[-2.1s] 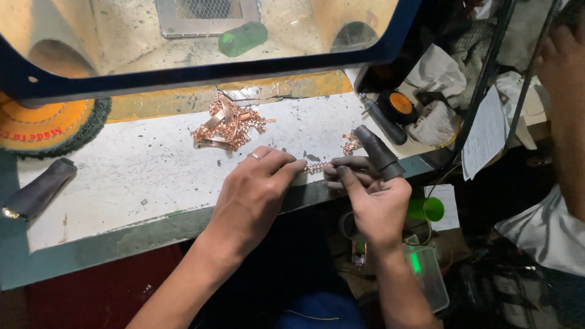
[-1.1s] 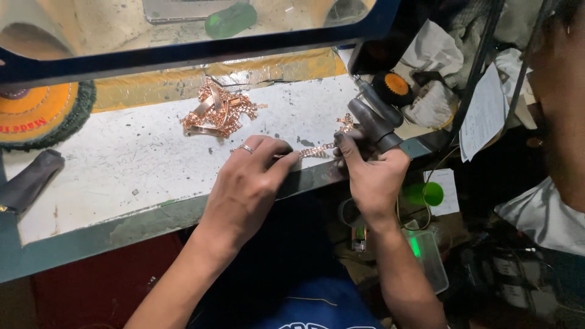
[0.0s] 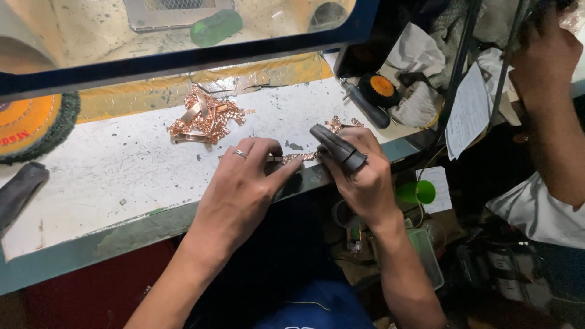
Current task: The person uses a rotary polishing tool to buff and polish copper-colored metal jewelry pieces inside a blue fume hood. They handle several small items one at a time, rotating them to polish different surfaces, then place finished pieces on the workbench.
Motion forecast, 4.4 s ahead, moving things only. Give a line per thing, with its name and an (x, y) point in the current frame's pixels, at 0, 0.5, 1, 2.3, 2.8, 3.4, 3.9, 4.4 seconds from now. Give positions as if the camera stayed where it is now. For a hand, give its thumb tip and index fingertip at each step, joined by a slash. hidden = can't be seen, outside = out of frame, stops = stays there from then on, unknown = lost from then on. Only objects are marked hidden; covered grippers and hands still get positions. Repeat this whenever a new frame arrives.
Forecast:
copper chain bracelet with plate: (289, 158) (287, 157) (283, 158) (271, 158) stops
copper chain bracelet with plate: hidden hidden hidden (266, 104) (264, 111) (257, 110) (259, 132) (270, 140)
left hand: (263, 168)/(297, 157) (266, 166)/(302, 152) (270, 169)/(293, 157) (262, 115)/(267, 98) (252, 121)/(253, 107) (235, 116)/(227, 109) (236, 150)/(222, 136) (249, 154)/(250, 142)
right hand: (319, 155)/(331, 139) (318, 153)/(325, 138) (319, 145)/(341, 149) (279, 111)/(279, 62) (305, 111)/(303, 80) (317, 114)/(320, 82) (315, 127)/(317, 91) (329, 129)/(326, 93)

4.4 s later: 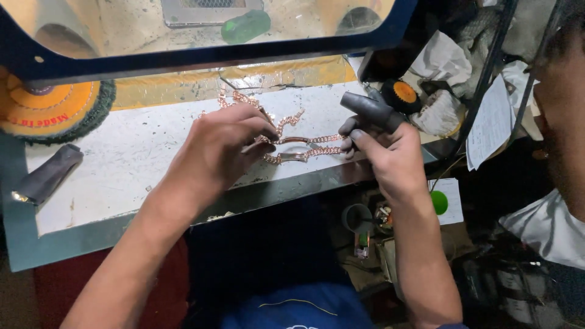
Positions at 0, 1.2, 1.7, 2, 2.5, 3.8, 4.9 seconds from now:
copper chain bracelet with plate: (294, 140) (301, 132) (304, 140) (311, 134) (310, 131) (309, 108) (304, 128)
left hand: (274, 152)/(277, 141) (264, 140)/(266, 131) (268, 150)/(262, 131) (262, 147)/(264, 131) (257, 138)/(259, 135) (261, 128)/(262, 118) (242, 130)/(243, 113)
right hand: (352, 133)/(351, 98) (356, 128)/(358, 103) (353, 129)/(355, 100) (366, 124)/(365, 105) (349, 129)/(354, 104) (356, 113)/(366, 96) (354, 119)/(364, 99)

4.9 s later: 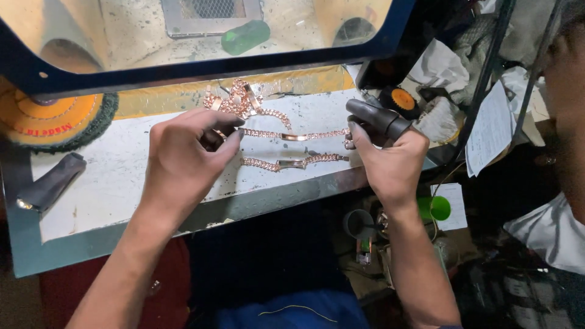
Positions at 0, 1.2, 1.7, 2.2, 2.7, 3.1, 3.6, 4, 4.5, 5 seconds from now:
copper chain bracelet with plate: (293, 137) (260, 145) (167, 154) (167, 154) (167, 154) (167, 154) (167, 154) (167, 154) (206, 154) (205, 157)
bunch of copper bracelets: (238, 101) (238, 101) (238, 101) (238, 101) (238, 101) (238, 101) (231, 104) (250, 93) (237, 95) (237, 95)
left hand: (240, 137)/(241, 120) (258, 186)/(257, 157) (251, 219)/(237, 160) (234, 218)/(214, 164) (234, 217)/(219, 163) (235, 221)/(222, 168) (215, 130)/(220, 106) (232, 111)/(234, 101) (200, 161)/(203, 153) (198, 156)/(200, 148)
right hand: (351, 125)/(360, 106) (338, 146)/(344, 137) (285, 225)/(295, 145) (267, 216)/(274, 138) (270, 216)/(278, 142) (270, 218)/(283, 144) (251, 116)/(258, 89) (268, 96)/(279, 83) (284, 120)/(287, 101) (249, 37)/(242, 25)

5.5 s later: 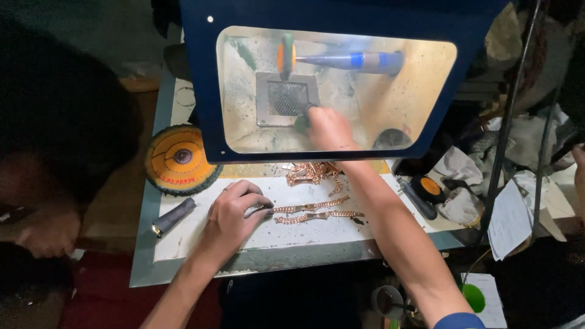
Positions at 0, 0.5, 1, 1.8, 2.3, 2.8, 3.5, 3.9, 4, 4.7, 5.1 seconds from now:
copper chain bracelet with plate: (309, 207) (284, 212) (298, 202) (300, 100) (292, 65) (277, 62) (269, 67) (269, 67) (269, 67) (273, 71) (272, 76)
green polishing compound bar: (303, 123) (314, 131) (314, 131) hidden hidden hidden hidden hidden hidden hidden hidden
left hand: (269, 213)/(270, 207) (268, 212)/(269, 206) (267, 200)/(270, 193) (279, 104)/(274, 99) (278, 74)/(272, 63) (281, 70)/(270, 66) (271, 73)/(256, 82) (267, 75)/(251, 85) (267, 75)/(251, 85) (275, 74)/(261, 78) (277, 76)/(264, 78)
right hand: (307, 134)/(308, 123) (297, 209)/(297, 194) (300, 204)/(296, 188) (291, 122)/(286, 128) (289, 91)/(295, 99) (289, 88)/(289, 95) (286, 94)/(280, 88) (285, 90)/(283, 91) (285, 89)/(286, 94) (290, 98)/(288, 98) (292, 102)/(281, 83)

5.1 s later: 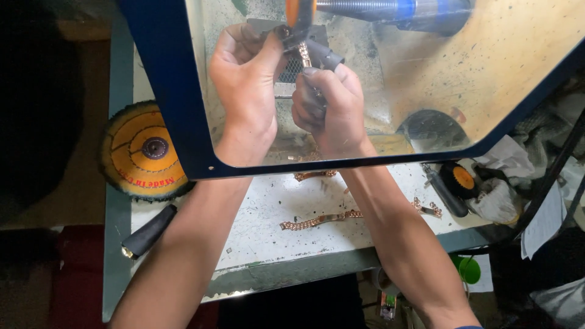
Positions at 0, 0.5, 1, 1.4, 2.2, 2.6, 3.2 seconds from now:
copper chain bracelet with plate: (304, 56) (298, 54) (284, 84) (291, 93) (298, 48) stops
left hand: (283, 31)/(264, 33) (273, 28)/(249, 30) (271, 44)/(276, 30) (278, 41)/(278, 25) (289, 55)/(282, 30) (283, 52)/(286, 29) (284, 52)/(283, 25)
right hand: (306, 73)/(290, 43) (298, 69)/(281, 45) (288, 89)/(274, 71) (285, 65)/(274, 65) (298, 54)/(288, 49) (295, 50)/(284, 57) (297, 47)/(281, 40)

